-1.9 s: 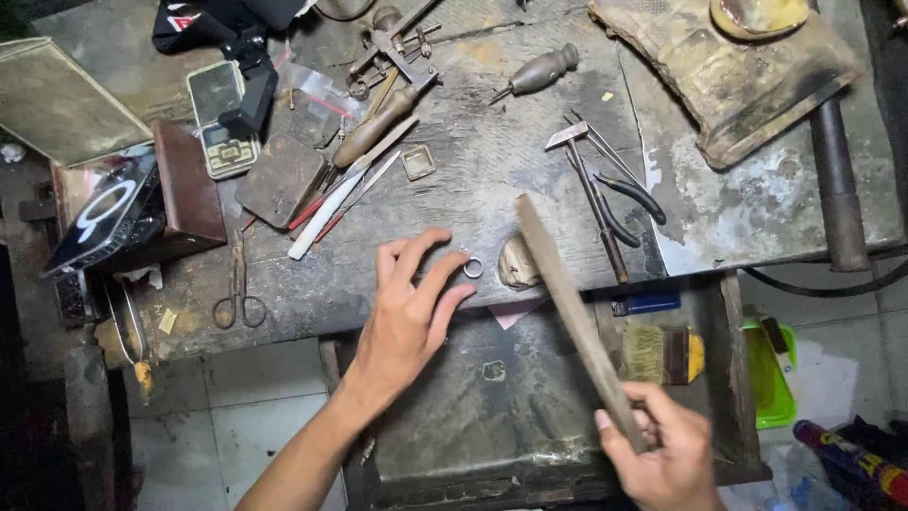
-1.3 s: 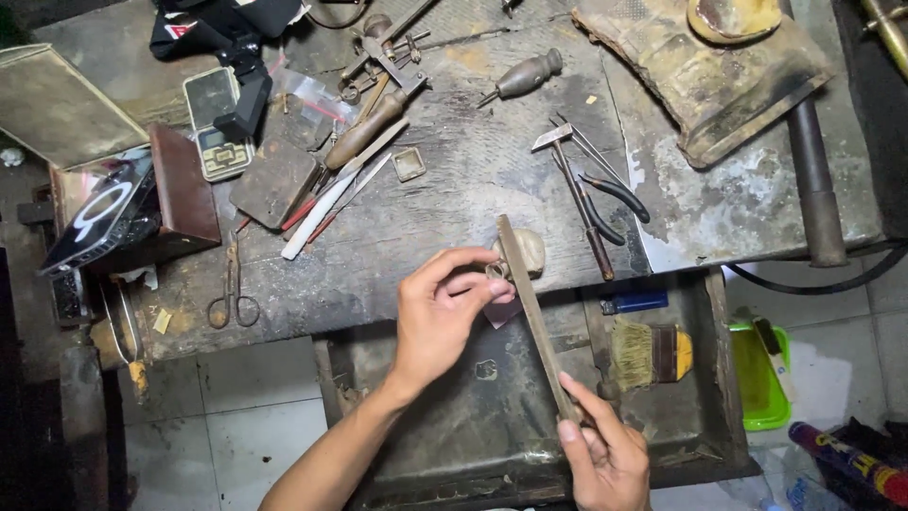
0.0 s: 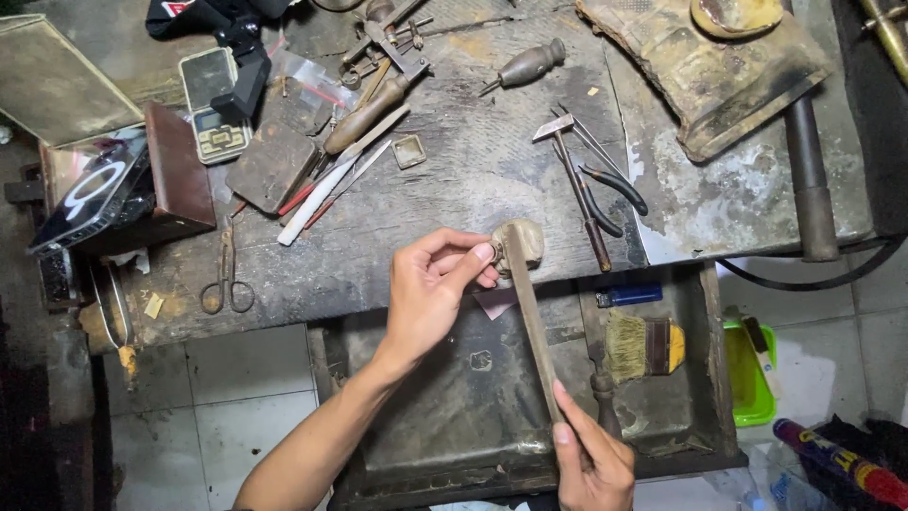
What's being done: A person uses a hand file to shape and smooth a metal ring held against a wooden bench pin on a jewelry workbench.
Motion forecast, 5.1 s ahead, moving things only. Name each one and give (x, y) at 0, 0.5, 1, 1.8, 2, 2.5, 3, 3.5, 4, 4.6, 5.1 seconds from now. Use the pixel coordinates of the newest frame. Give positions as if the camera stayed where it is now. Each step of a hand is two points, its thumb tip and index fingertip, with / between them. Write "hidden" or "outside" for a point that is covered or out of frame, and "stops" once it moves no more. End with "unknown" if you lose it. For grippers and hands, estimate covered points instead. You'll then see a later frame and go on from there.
long flat metal hand file: (541, 352) (511, 262) (538, 288) (498, 230) (542, 282) (516, 275) (527, 272) (517, 275) (500, 222) (538, 298) (514, 270)
right hand: (561, 426)/(563, 390) (527, 341)/(530, 298) (554, 382)/(560, 340) (522, 306)/(519, 257) (557, 372)/(564, 328) (530, 351)/(536, 310) (544, 361)/(547, 319) (531, 349)/(534, 308) (512, 300)/(512, 254) (554, 383)/(563, 339) (527, 343)/(532, 300)

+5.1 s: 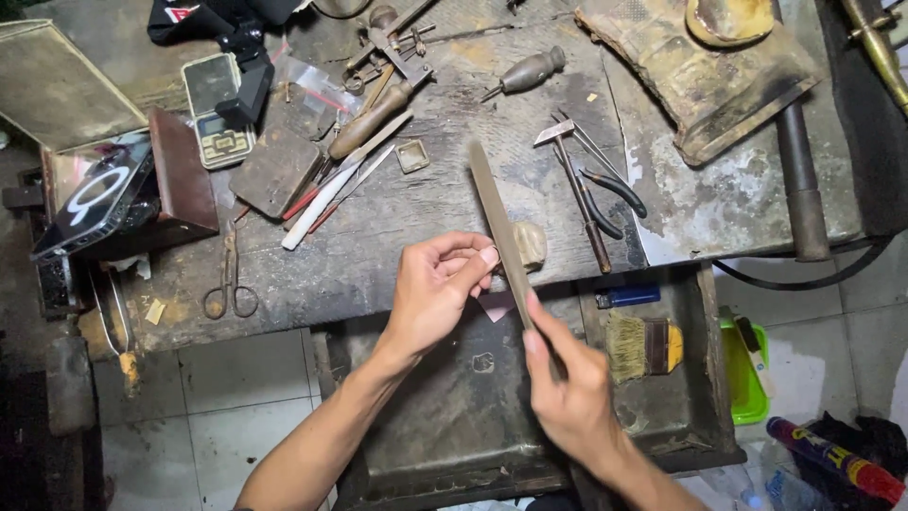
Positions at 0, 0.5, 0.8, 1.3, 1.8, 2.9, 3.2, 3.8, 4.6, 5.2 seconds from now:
long flat metal hand file: (515, 271) (526, 281) (533, 352) (496, 225) (535, 344) (519, 283) (500, 226) (505, 243) (498, 211) (530, 367)
right hand: (529, 343)/(533, 300) (542, 362)/(546, 320) (540, 417)/(549, 379) (523, 295)/(520, 251) (541, 406)/(552, 370) (531, 354)/(535, 312) (515, 304)/(518, 258) (523, 319)/(523, 273) (513, 290)/(513, 249) (538, 426)/(544, 394)

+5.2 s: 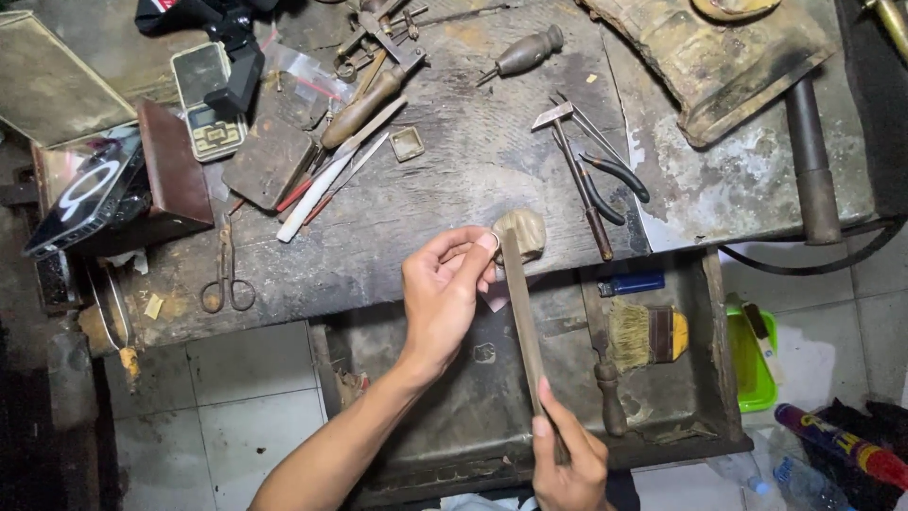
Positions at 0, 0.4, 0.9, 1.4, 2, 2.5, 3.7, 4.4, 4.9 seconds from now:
long flat metal hand file: (532, 359) (497, 213) (539, 356) (492, 213) (534, 335) (515, 231) (501, 222) (534, 355) (499, 217)
right hand: (541, 419)/(547, 387) (516, 289)/(515, 241) (556, 428)/(561, 391) (533, 330)/(537, 283) (539, 397)/(550, 357) (540, 317)/(541, 269) (512, 303)/(518, 258) (547, 416)/(548, 379) (525, 283)/(514, 238)

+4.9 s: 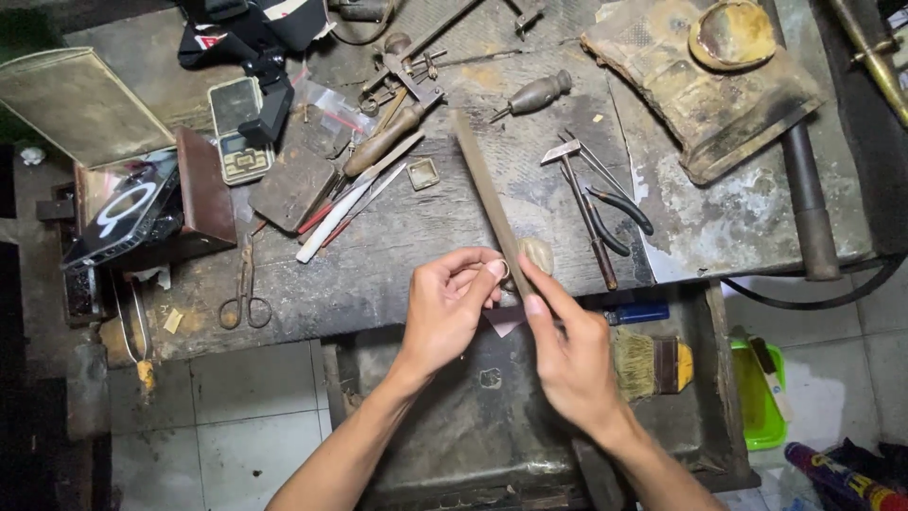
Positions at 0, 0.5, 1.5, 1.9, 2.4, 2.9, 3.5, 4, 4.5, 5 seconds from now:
long flat metal hand file: (508, 241) (539, 360) (533, 324) (506, 242) (514, 262) (537, 363) (543, 320) (511, 258) (552, 370) (502, 243)
right hand: (532, 305)/(522, 261) (547, 419)/(554, 382) (543, 388)/(550, 345) (525, 312)/(517, 274) (534, 328)/(530, 281) (544, 423)/(551, 386) (557, 395)/(558, 352) (529, 322)/(524, 277) (570, 435)/(570, 401) (523, 304)/(515, 257)

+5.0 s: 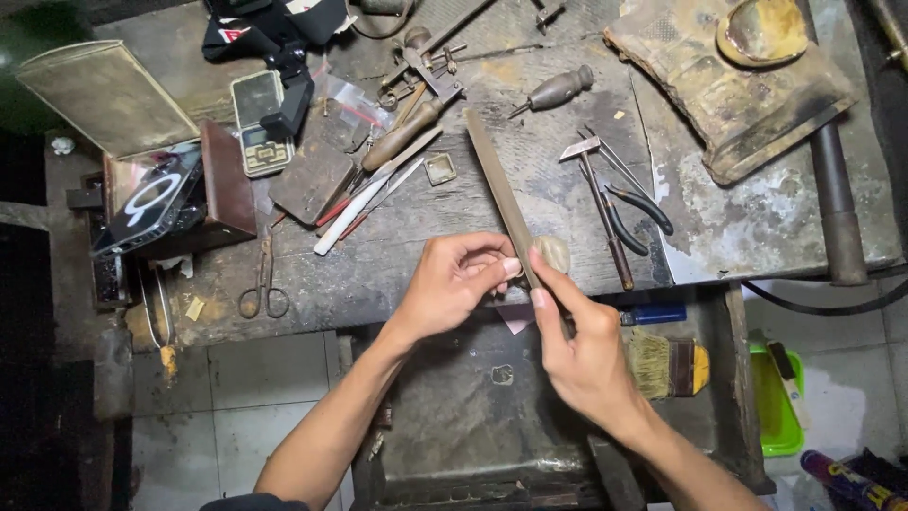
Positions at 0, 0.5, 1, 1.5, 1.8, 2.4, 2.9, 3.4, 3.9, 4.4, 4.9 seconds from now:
long flat metal hand file: (519, 238) (527, 237) (555, 378) (522, 240) (561, 332) (520, 242) (556, 362) (542, 270) (545, 305) (559, 317) (541, 315)
right hand: (539, 301)/(532, 253) (537, 310)/(538, 268) (565, 438)/(570, 401) (550, 332)/(550, 285) (573, 405)/(575, 364) (543, 301)/(537, 254) (565, 422)/(573, 384) (560, 346)/(561, 303) (553, 373)/(560, 329) (570, 394)/(578, 352) (553, 386)/(558, 343)

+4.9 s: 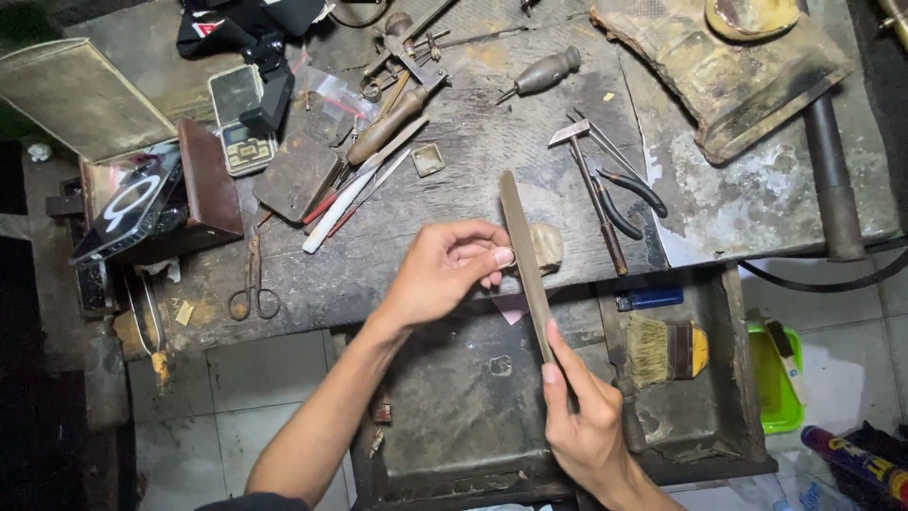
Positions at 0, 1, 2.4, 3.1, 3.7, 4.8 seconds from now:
long flat metal hand file: (538, 302) (569, 348) (534, 272) (557, 360) (570, 266) (566, 225)
left hand: (510, 255)/(511, 251) (509, 252)/(514, 252) (509, 250)/(518, 238) (512, 250)/(517, 250) (507, 273)/(510, 252) (500, 276)/(497, 265)
right hand: (552, 373)/(556, 330) (582, 428)/(587, 384) (545, 338)/(550, 292) (565, 422)/(572, 384) (574, 345)/(599, 306) (518, 264)/(502, 258)

